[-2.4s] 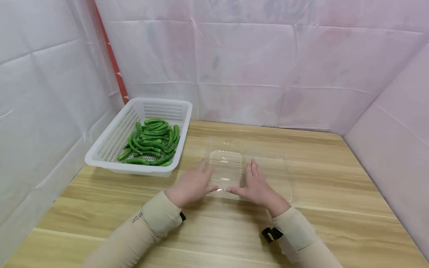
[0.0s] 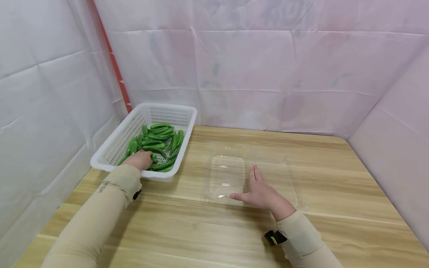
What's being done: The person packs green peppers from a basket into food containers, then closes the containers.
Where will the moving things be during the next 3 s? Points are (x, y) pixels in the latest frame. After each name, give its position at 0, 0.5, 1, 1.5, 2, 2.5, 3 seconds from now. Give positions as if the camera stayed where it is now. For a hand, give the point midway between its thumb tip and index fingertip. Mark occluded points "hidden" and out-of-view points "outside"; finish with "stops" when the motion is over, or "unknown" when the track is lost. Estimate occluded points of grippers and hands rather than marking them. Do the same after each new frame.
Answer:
first bunch of green peppers: hidden hidden hidden hidden (154, 153) (154, 143) (151, 134)

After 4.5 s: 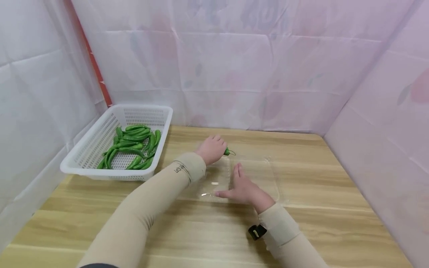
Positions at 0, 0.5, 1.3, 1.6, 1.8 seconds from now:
left hand: (229, 148) (224, 158) (219, 162) (219, 164) (218, 159)

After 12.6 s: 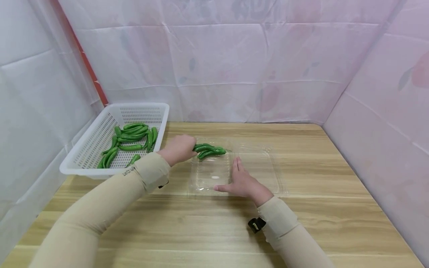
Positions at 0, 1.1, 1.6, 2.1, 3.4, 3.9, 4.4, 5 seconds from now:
second bunch of green peppers: (202, 147) (215, 155) (217, 156) (217, 158) (218, 159) (214, 159) stops
left hand: (200, 153) (212, 159) (214, 159) (213, 160) (216, 158) (207, 160) (181, 155) (157, 155)

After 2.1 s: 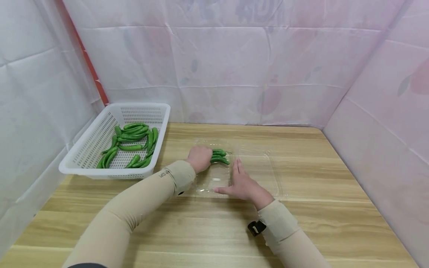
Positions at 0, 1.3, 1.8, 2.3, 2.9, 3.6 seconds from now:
left hand: (213, 162) (216, 160) (207, 162) (181, 156) (157, 156) (141, 151)

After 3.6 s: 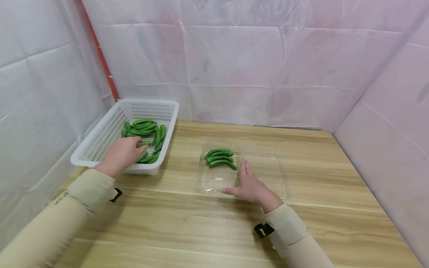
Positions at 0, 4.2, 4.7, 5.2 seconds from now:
third bunch of green peppers: hidden hidden (134, 127) (147, 126)

